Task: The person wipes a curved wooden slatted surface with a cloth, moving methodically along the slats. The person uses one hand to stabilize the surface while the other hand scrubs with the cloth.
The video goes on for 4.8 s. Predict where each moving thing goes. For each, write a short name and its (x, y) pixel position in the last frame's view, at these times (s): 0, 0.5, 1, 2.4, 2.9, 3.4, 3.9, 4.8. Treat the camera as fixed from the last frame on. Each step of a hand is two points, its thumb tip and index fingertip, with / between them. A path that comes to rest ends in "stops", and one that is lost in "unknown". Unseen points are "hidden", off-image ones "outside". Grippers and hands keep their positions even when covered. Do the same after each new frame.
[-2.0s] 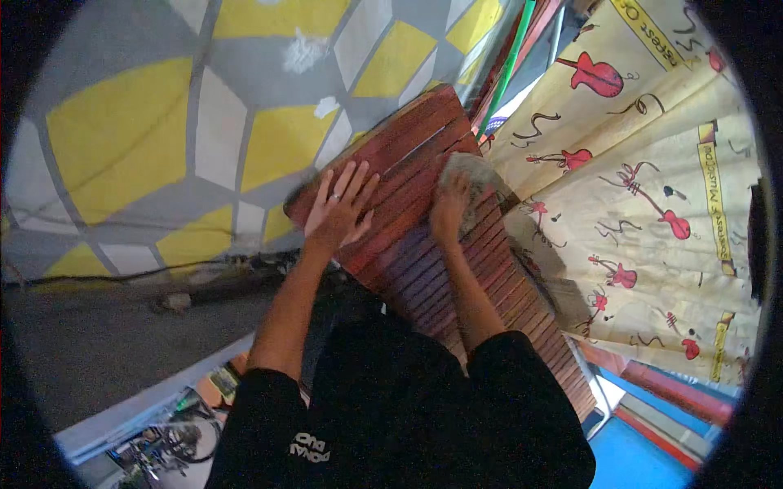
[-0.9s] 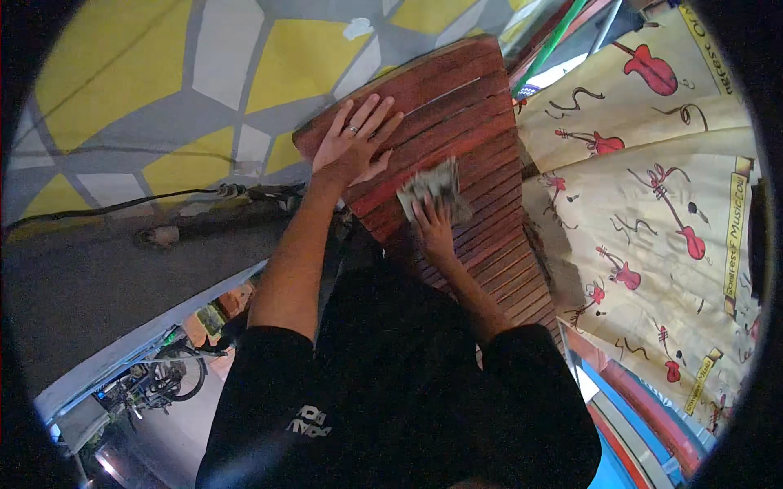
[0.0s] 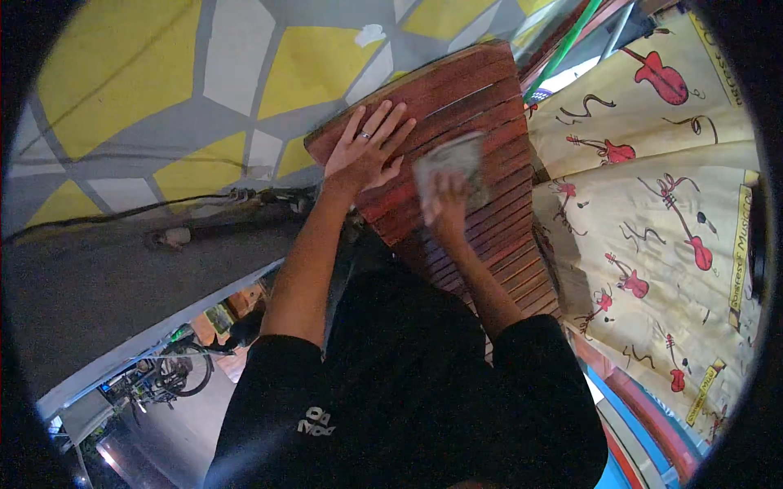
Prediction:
grey cleaning cloth: (450, 175) (466, 191) (440, 177) (467, 180) (467, 185) (499, 181) (506, 179) (496, 203)
right hand: (423, 202)/(431, 174) (440, 214)/(446, 192) (417, 212)/(416, 186) (428, 198)/(438, 172) (432, 204)/(437, 179) (466, 178)/(485, 162) (470, 174)/(492, 159) (468, 214)/(481, 195)

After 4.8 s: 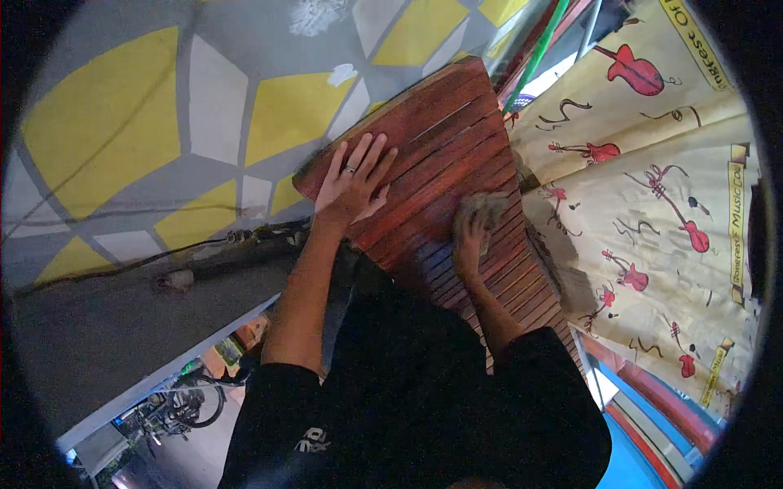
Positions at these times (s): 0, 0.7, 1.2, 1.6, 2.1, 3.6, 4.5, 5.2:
grey cleaning cloth: (481, 216) (503, 177) (511, 189) (516, 217) (477, 217) (474, 197) (495, 171) (495, 148)
right hand: (455, 231)/(466, 211) (474, 176)/(490, 158) (490, 187)/(506, 175) (499, 216)/(510, 203) (455, 226)/(463, 205) (451, 215)/(457, 192) (470, 177)/(478, 154) (486, 137)/(499, 121)

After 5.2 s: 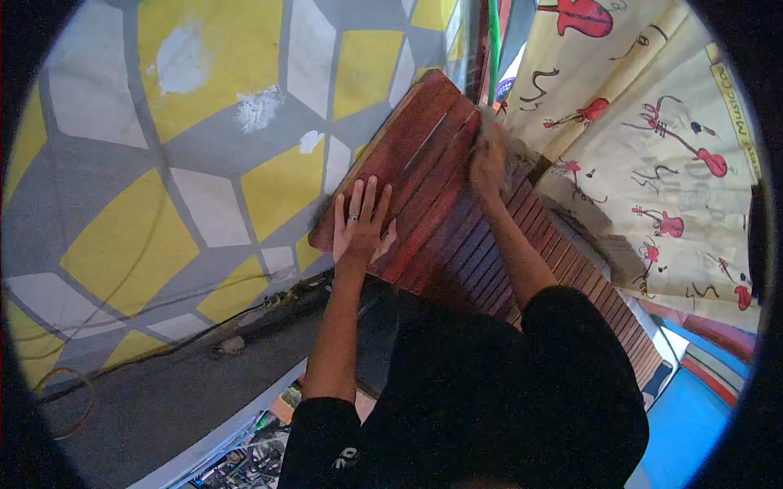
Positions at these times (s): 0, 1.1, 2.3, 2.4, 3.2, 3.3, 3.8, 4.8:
grey cleaning cloth: (494, 147) (441, 129) (389, 180) (389, 180) (427, 213) (422, 147) (423, 155) (456, 105)
left hand: (393, 222)/(389, 188) (393, 220)/(386, 188) (323, 248)/(326, 231) (317, 244)/(329, 228) (296, 247)/(335, 223) (294, 250)/(331, 226) (328, 238)/(320, 214) (357, 232)/(318, 220)
right hand: (481, 140)/(490, 119) (414, 156)/(415, 124) (382, 232)/(365, 213) (373, 225)/(360, 202) (436, 220)/(417, 212) (424, 182)/(413, 163) (415, 185)/(406, 164) (426, 119)/(428, 94)

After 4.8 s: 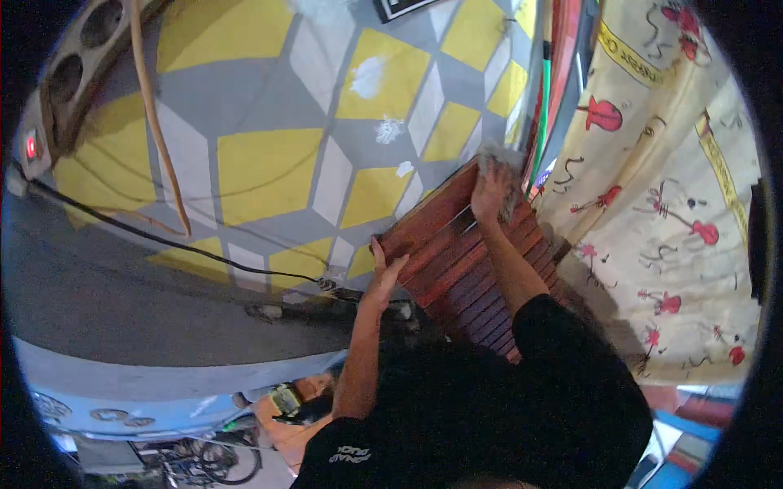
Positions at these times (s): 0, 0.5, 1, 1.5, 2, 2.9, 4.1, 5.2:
grey cleaning cloth: (499, 177) (507, 345) (541, 366) (569, 348) (575, 339) (582, 340) (564, 362) (558, 363)
left hand: (405, 254)/(371, 241) (464, 328)/(449, 292) (530, 337)/(544, 316) (545, 325)/(554, 308) stops
right hand: (474, 184)/(480, 164) (494, 351)/(496, 341) (523, 365)/(541, 361) (563, 338)/(577, 337) (563, 334)/(574, 326) (572, 341)/(582, 339) (552, 361)/(564, 351) (540, 367)/(552, 357)

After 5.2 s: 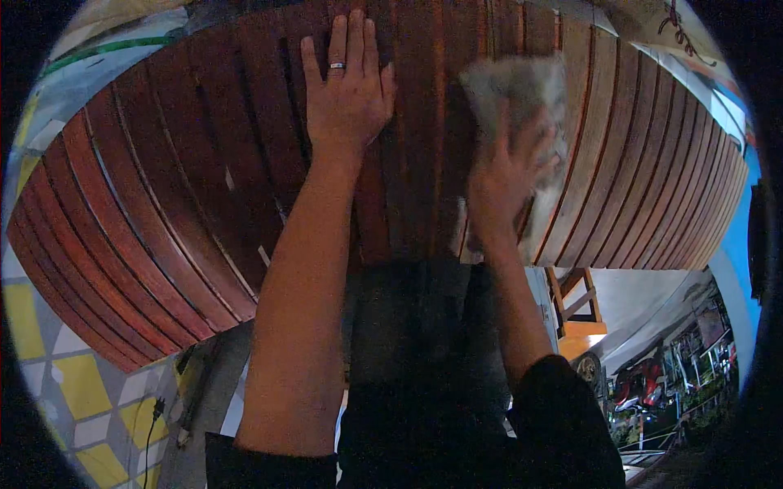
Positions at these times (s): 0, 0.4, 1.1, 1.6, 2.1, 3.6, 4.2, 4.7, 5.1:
grey cleaning cloth: (517, 112) (497, 149) (409, 172) (404, 150) (496, 104) (450, 71) (445, 191) (433, 191) (517, 87)
right hand: (482, 147)/(490, 111) (472, 182)/(476, 145) (409, 216)/(396, 189) (414, 208)/(411, 179) (466, 145)/(476, 107) (463, 118)/(451, 88) (457, 217)/(436, 186) (448, 224)/(423, 200) (492, 132)/(481, 95)

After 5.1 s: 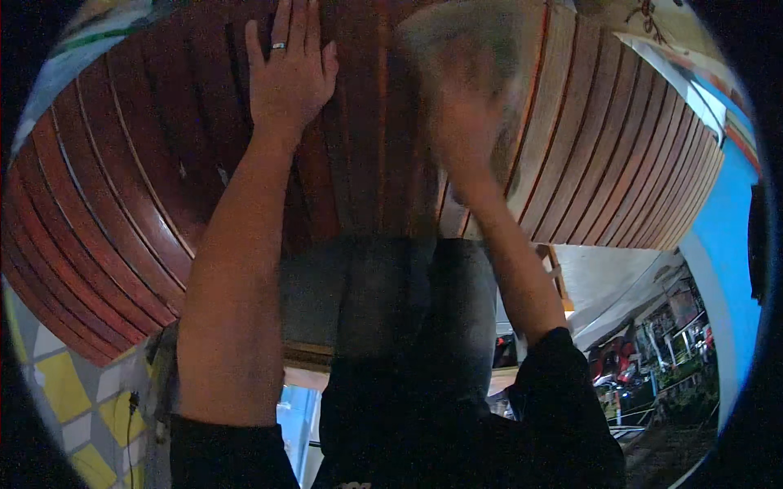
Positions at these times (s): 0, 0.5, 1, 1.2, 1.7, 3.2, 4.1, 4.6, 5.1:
grey cleaning cloth: (470, 61) (447, 105) (444, 136) (535, 160) (530, 165) (583, 79) (478, 199) (484, 205) (480, 210)
left hand: (324, 45)/(311, 4) (327, 41)/(316, 0) (412, 37)/outside (445, 42)/outside (430, 47)/(417, 4) (431, 44)/outside (426, 37)/outside stops
right hand: (443, 106)/(431, 69) (440, 153)/(440, 118) (442, 181)/(444, 146) (500, 180)/(519, 151) (490, 188)/(502, 158) (546, 107)/(555, 76) (497, 211)/(474, 190) (495, 232)/(475, 209) (478, 237)/(472, 209)

